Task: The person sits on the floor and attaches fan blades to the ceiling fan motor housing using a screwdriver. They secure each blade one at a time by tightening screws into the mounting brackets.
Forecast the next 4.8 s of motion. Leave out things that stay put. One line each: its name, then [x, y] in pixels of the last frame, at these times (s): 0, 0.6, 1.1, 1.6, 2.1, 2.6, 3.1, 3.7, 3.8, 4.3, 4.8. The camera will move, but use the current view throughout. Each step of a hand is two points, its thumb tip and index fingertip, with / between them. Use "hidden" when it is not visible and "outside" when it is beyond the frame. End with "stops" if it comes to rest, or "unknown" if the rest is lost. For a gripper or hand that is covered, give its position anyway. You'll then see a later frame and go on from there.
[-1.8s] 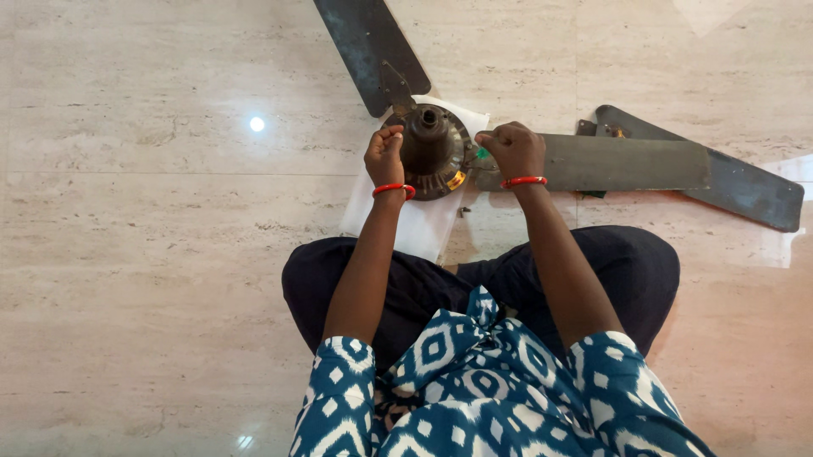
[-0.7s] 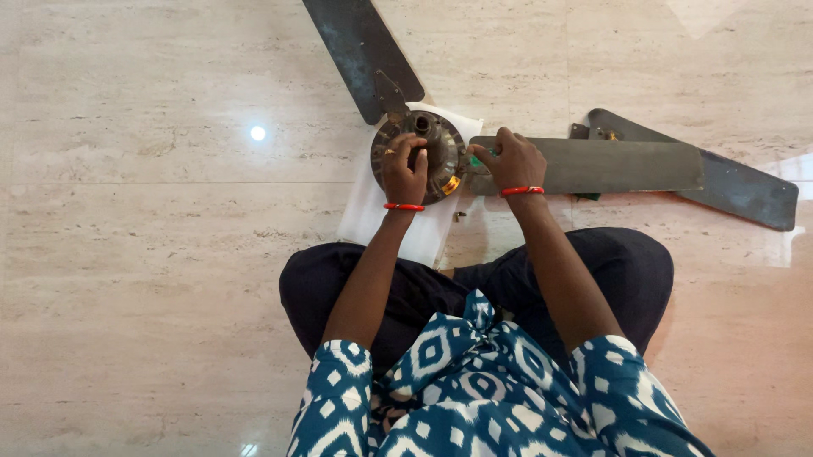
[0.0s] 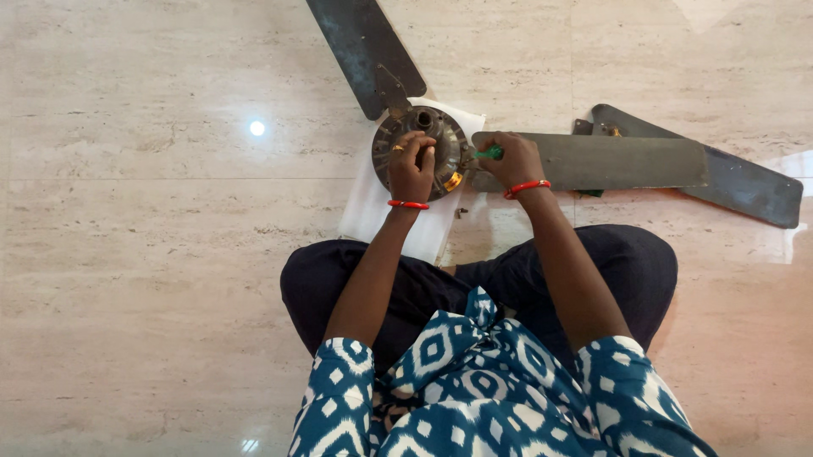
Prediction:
left hand: [431, 148]/[431, 144] [429, 149]/[430, 143] [429, 148]/[429, 141] [430, 148]/[429, 142] [436, 150]/[436, 139] [488, 166]/[481, 153] [471, 161]/[475, 145] [454, 151]/[455, 132] [445, 146]/[442, 124] [435, 169]/[423, 117] [428, 149]/[415, 104]
right hand: [478, 160]/[486, 147] [486, 155]/[483, 144] [487, 159]/[481, 149] [472, 148]/[485, 143] [464, 130]/[497, 157] [473, 140]/[497, 170] [488, 164]/[473, 149] [470, 155]/[486, 145] [471, 152]/[490, 143] [465, 144]/[481, 150] [497, 156]/[494, 145]

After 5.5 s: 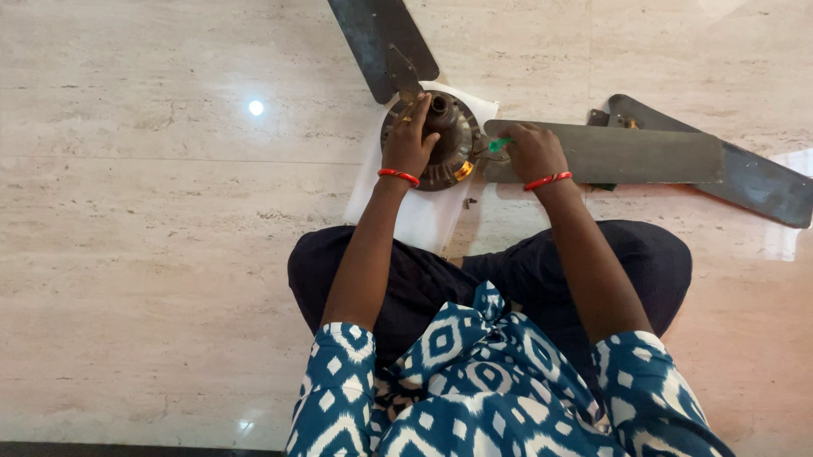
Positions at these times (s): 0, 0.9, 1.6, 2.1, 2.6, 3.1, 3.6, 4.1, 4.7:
right hand: [506, 144]/[503, 136] [494, 141]/[498, 131] [479, 125]/[505, 139] [483, 140]/[489, 124] [478, 126]/[506, 133] [469, 123]/[500, 138] [477, 134]/[498, 124] [484, 143]/[509, 138] [477, 133]/[486, 125]

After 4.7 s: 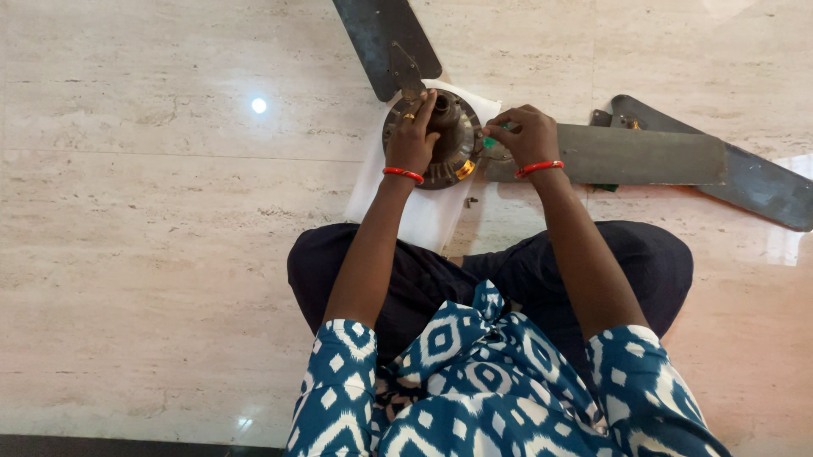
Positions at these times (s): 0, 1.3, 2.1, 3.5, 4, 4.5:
right hand: [483, 129]/[492, 122] [479, 136]/[505, 131] [494, 135]/[501, 122] [490, 153]/[497, 148] [486, 151]/[488, 154] [504, 162]/[512, 156]

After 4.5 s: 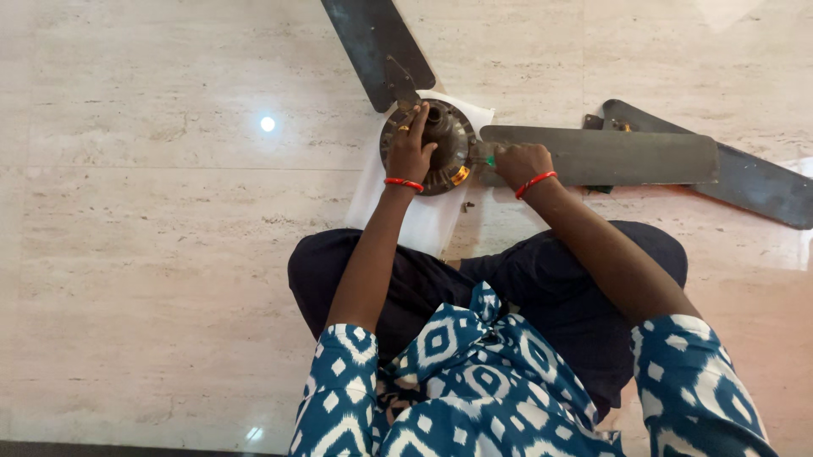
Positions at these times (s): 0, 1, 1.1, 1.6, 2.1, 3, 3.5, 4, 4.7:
green-handled screwdriver: [490, 160] hidden hidden hidden [579, 177] [578, 159] [567, 130] [560, 109] [555, 134]
left hand: [436, 146]/[427, 100] [441, 148]/[428, 97] [442, 146]/[429, 97] [439, 146]/[425, 100] [441, 151]/[427, 104] [438, 153]/[418, 113] [439, 147]/[412, 112] [441, 150]/[419, 106] [441, 156]/[420, 108]
right hand: [499, 168]/[507, 162] [484, 155]/[485, 162] [484, 160]/[485, 163] [480, 158]/[497, 157] [555, 178]/[562, 187] [553, 168]/[564, 162] [544, 136]/[558, 127] [536, 119]/[549, 110] [527, 144]/[539, 135]

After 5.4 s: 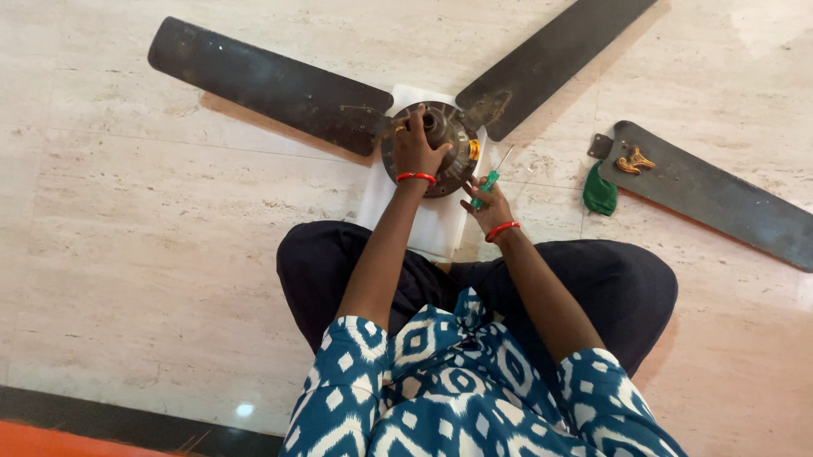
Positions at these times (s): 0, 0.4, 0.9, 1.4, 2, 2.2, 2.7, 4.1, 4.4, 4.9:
green-handled screwdriver: [490, 179] [494, 173] [499, 173] [479, 192] [482, 164] [483, 155] [530, 172] [546, 199] stops
dark fan blade with gold ornament: [719, 196] [719, 196] [719, 196] [719, 196] [719, 196] [719, 196] [719, 196] [730, 120] [682, 140] [675, 112]
left hand: [450, 147]/[422, 106] [451, 149]/[416, 111] [439, 164]/[424, 107] [444, 160]/[419, 111] [445, 153]/[407, 107] [445, 153]/[407, 109] [447, 153]/[412, 109] [456, 157]/[431, 104] [510, 197]/[524, 174] [499, 182]/[500, 180]
right hand: [474, 192]/[483, 183] [475, 189]/[484, 172] [476, 184]/[486, 173] [455, 209]/[472, 185] [457, 186]/[479, 155] [458, 183]/[479, 160] [522, 183]/[533, 181] [609, 155]/[608, 160] [577, 186]/[572, 187] [561, 194]/[548, 192]

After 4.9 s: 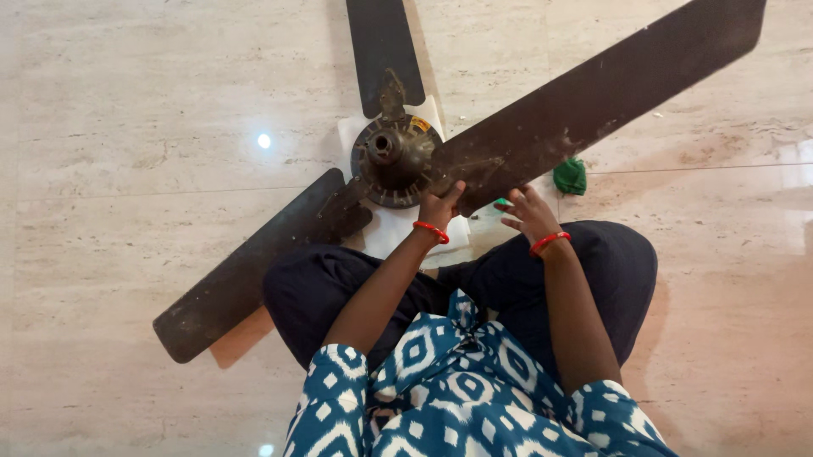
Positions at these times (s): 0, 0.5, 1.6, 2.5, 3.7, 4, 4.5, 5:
ceiling fan motor with two blades: [398, 160] [398, 160] [393, 157] [386, 155] [386, 155] [379, 156] stops
dark fan blade with gold ornament: [594, 99] [586, 161] [592, 177] [571, 167] [569, 183] [565, 184] [527, 164] [463, 142]
left hand: [459, 184]/[461, 181] [399, 176]/[367, 131] [403, 195]/[353, 150] [414, 199]/[350, 169] [408, 203]/[349, 166] [398, 205]/[344, 172] [416, 195]/[345, 175] [413, 194]/[342, 175]
right hand: [518, 187]/[507, 186] [546, 173]/[543, 176] [504, 190]/[509, 191] [497, 184]/[504, 186] [508, 189]/[512, 199] [510, 187]/[513, 197] [480, 182]/[482, 186] [446, 166]/[430, 158]

